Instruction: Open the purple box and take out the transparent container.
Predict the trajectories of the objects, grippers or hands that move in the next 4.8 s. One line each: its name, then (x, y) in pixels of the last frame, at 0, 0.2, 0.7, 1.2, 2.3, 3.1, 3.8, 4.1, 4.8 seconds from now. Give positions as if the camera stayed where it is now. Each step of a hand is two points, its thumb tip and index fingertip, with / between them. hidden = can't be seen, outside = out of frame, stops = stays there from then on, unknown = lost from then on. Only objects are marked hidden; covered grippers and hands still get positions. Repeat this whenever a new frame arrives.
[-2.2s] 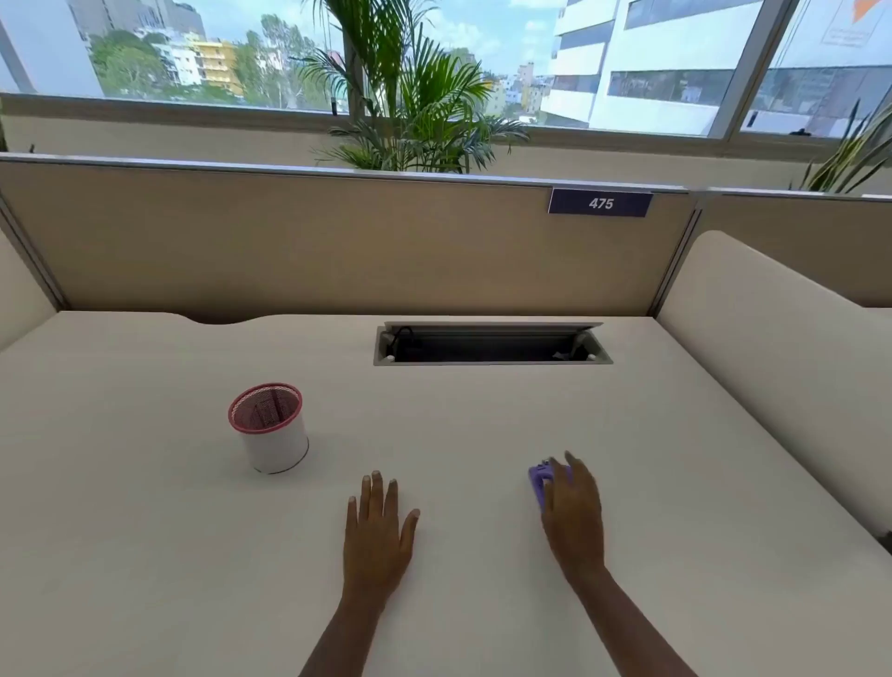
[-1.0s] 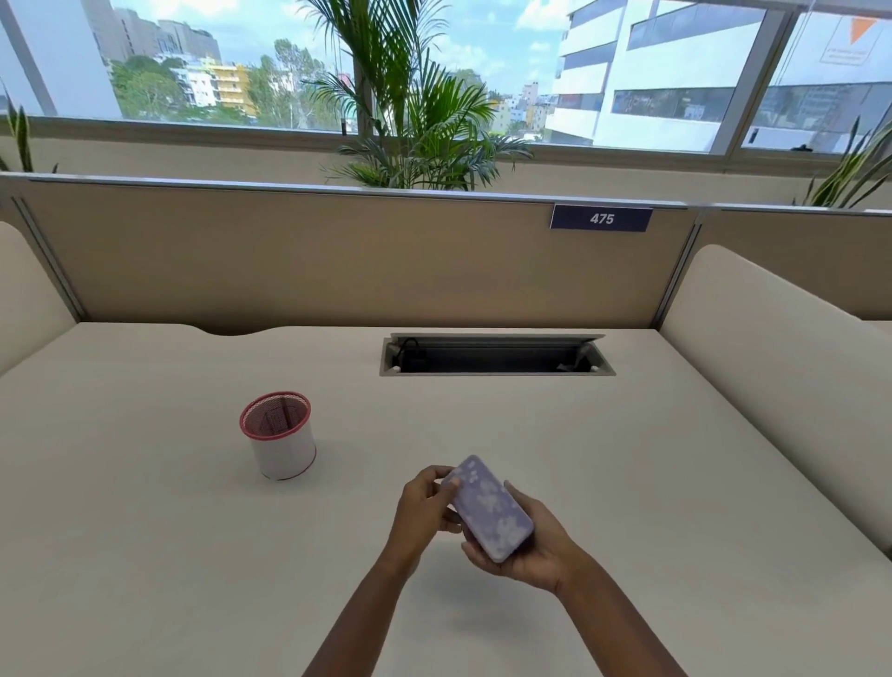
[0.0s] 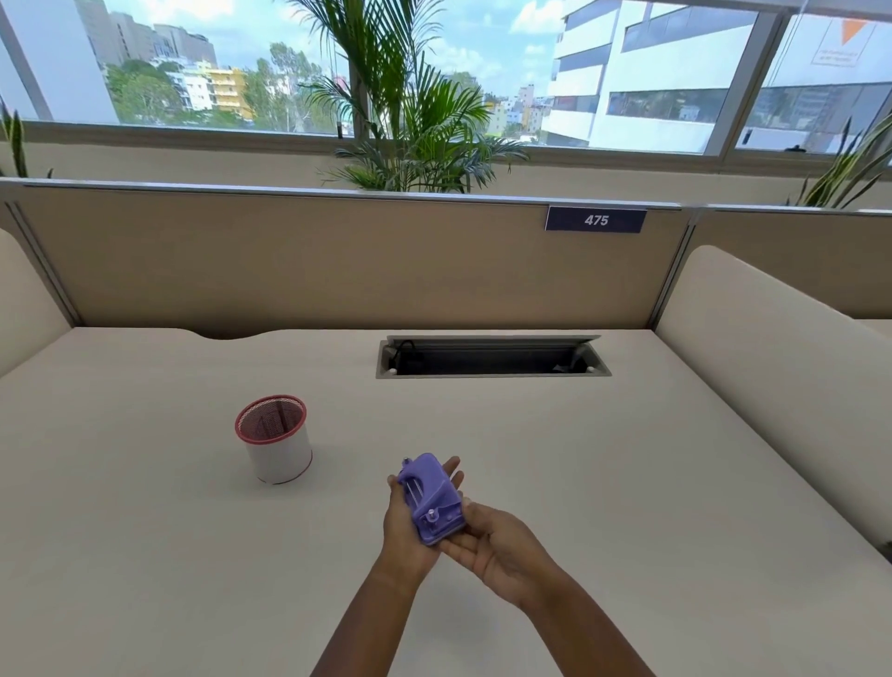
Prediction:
purple hole punch: (432, 498) (433, 497) (451, 504) (456, 506) (480, 468) (458, 497) (463, 503) (454, 491) (455, 472)
left hand: (402, 468)/(440, 457) (407, 466)/(445, 456) (430, 467)/(461, 468) (442, 474)/(468, 477) (459, 490)/(477, 476) (443, 474)/(465, 474) (446, 482)/(468, 485) (438, 474)/(463, 473) (431, 459)/(465, 456)
right hand: (455, 505)/(432, 504) (456, 512)/(434, 508) (453, 459)/(441, 471) (456, 474)/(444, 478) (488, 440)/(478, 447) (480, 437)/(464, 454) (483, 454)/(466, 467) (474, 443)/(468, 461) (472, 450)/(458, 461)

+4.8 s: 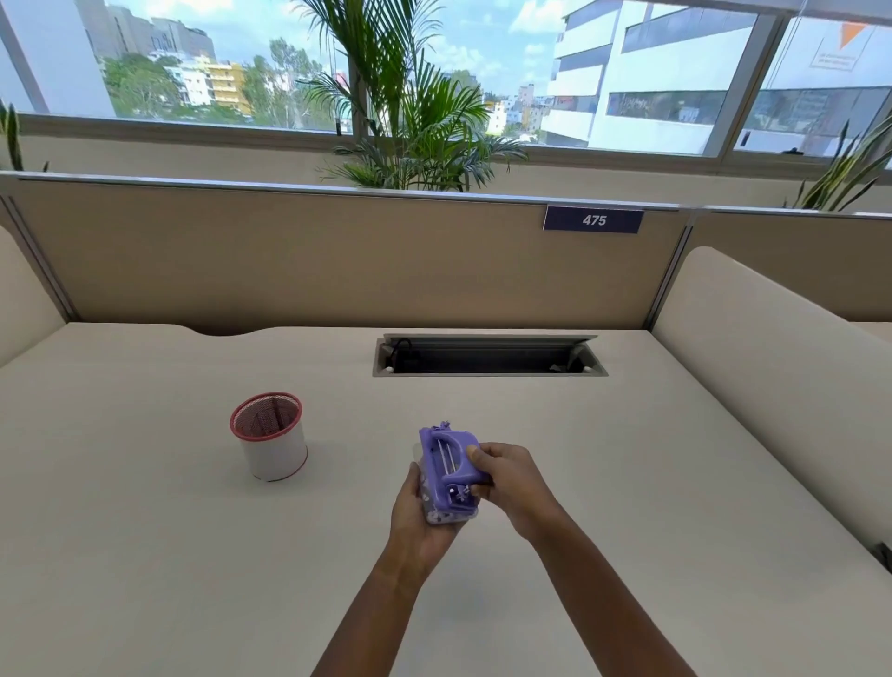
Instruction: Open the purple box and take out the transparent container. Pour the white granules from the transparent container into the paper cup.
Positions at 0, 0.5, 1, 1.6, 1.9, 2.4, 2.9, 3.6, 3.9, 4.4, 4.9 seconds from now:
purple hole punch: (450, 470) (480, 449) (497, 449) (509, 482) (524, 501) (527, 502) (523, 491) stops
transparent plastic tray: (439, 508) (456, 488) (456, 486) (432, 487) (431, 483) (437, 477) (430, 452) (386, 419) (340, 405) (289, 403) (270, 411)
left hand: (427, 458)/(460, 455) (436, 464)/(473, 453) (436, 465)/(475, 455) (411, 469)/(448, 460) (410, 469)/(442, 466) (415, 464)/(449, 464) (415, 441)/(443, 436) (340, 424)/(334, 409) (287, 410)/(242, 384) (288, 428)/(238, 402) (286, 427)/(243, 406)
right hand: (467, 448)/(453, 459) (498, 452)/(486, 452) (496, 466)/(487, 455) (522, 460)/(519, 468) (536, 481)/(538, 490) (539, 479)/(538, 491) (417, 475)/(442, 447) (383, 439)/(405, 423) (340, 425)/(360, 407) (292, 423)/(310, 393) (282, 427)/(280, 396)

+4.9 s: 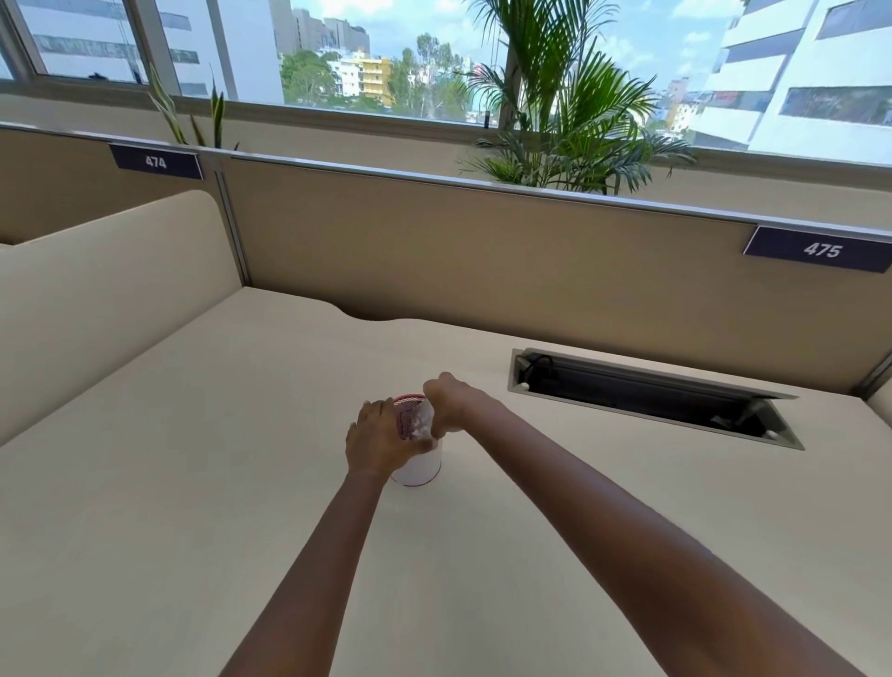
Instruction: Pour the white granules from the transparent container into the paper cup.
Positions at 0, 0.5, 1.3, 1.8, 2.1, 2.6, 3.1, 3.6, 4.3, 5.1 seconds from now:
transparent plastic tray: (421, 417) (415, 423) (417, 421) (441, 411) (436, 412) (440, 397) (434, 395) (431, 395) (432, 415) (422, 421)
left hand: (433, 438)/(393, 404) (436, 436)/(396, 406) (438, 440)/(395, 407) (439, 431)/(393, 397) (403, 388)/(406, 385) (419, 414)/(420, 405) (422, 426)/(420, 412) (427, 429)/(435, 407) (440, 439)/(406, 401) (436, 438)/(390, 405)
right hand: (432, 438)/(430, 402) (421, 423)/(409, 396) (439, 425)/(410, 390) (454, 434)/(458, 396) (460, 429)/(446, 390) (446, 401)/(436, 394) (431, 435)/(432, 406) (446, 421)/(444, 409) (459, 400)/(449, 393) (429, 395)/(418, 391)

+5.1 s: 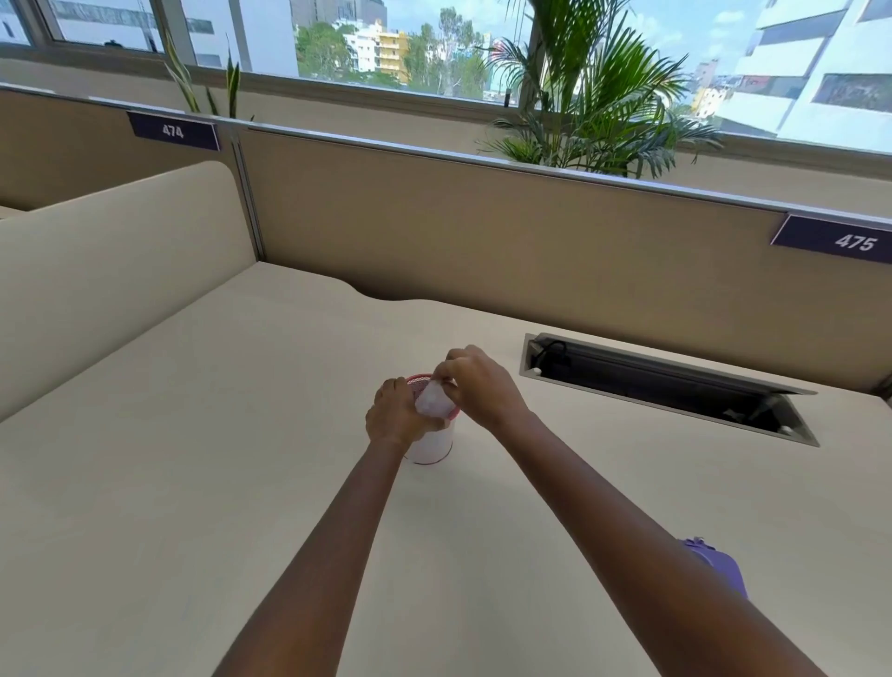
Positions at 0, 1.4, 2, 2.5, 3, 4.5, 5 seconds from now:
transparent plastic tray: (436, 399) (488, 432) (462, 415) (468, 390) (444, 382) (443, 380) (490, 395)
left hand: (449, 418)/(403, 383) (451, 383)/(454, 383) (451, 407)/(463, 398) (434, 399)/(400, 365) (449, 414)/(409, 382) (450, 415)/(396, 370) (449, 413)/(405, 377)
right hand: (444, 374)/(433, 370) (502, 396)/(495, 388) (473, 431)/(466, 432) (490, 407)/(486, 406) (473, 399)/(474, 399) (480, 409)/(471, 398) (489, 431)/(489, 415)

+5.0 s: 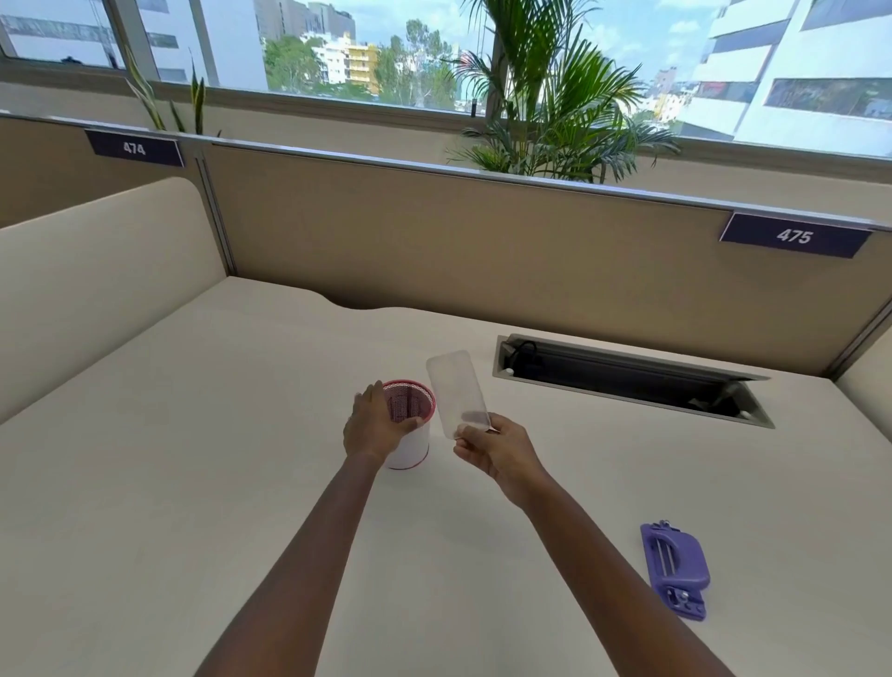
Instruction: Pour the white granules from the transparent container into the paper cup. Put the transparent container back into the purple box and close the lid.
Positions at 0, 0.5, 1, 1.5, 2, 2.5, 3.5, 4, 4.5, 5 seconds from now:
purple hole punch: (676, 568) (676, 568) (676, 568) (687, 574) (630, 537) (602, 539) (607, 536) (604, 539) (597, 547) (596, 558)
transparent plastic tray: (459, 395) (494, 451) (530, 493) (548, 513) (552, 524) hidden hidden hidden hidden hidden
left hand: (421, 416)/(377, 383) (474, 429)/(501, 436) (503, 466)/(541, 466) (524, 483)/(566, 491) (534, 496)/(569, 498) (557, 503)/(601, 517) (556, 502)/(599, 510) (553, 499)/(595, 510) (549, 488)/(584, 504) (552, 500)/(579, 520)
right hand: (459, 430)/(458, 415) (494, 483)/(491, 475) (676, 538)/(691, 527) (676, 563)/(678, 567) (617, 519)/(614, 512) (586, 520)/(588, 511) (590, 516)/(592, 506) (590, 518)/(586, 506) (580, 527)/(574, 509) (609, 503)/(597, 498)

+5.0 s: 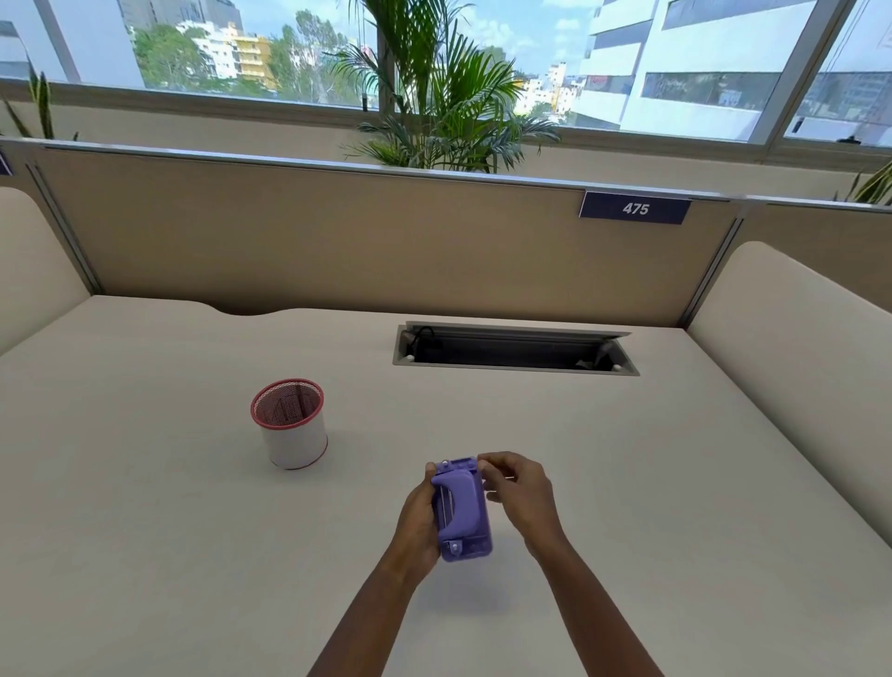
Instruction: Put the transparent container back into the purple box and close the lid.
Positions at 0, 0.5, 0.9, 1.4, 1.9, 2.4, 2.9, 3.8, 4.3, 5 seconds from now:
purple hole punch: (461, 510) (468, 517) (454, 506) (438, 496) (455, 497) (465, 502) (462, 498) (473, 496) (469, 497) (481, 522)
left hand: (437, 469)/(461, 482) (446, 473)/(468, 489) (431, 471)/(449, 484) (408, 469)/(433, 474) (427, 468)/(467, 470) (432, 470)/(468, 460) (436, 459)/(468, 456) (438, 455)/(476, 457) (437, 457)/(464, 469) (457, 470)/(484, 483)
right hand: (483, 461)/(476, 459) (483, 477)/(471, 479) (470, 492)/(466, 484) (472, 519)/(465, 518) (487, 480)/(479, 481) (471, 492)/(470, 488) (472, 489)/(467, 485) (482, 486)/(477, 478) (485, 466)/(471, 483) (496, 474)/(487, 477)

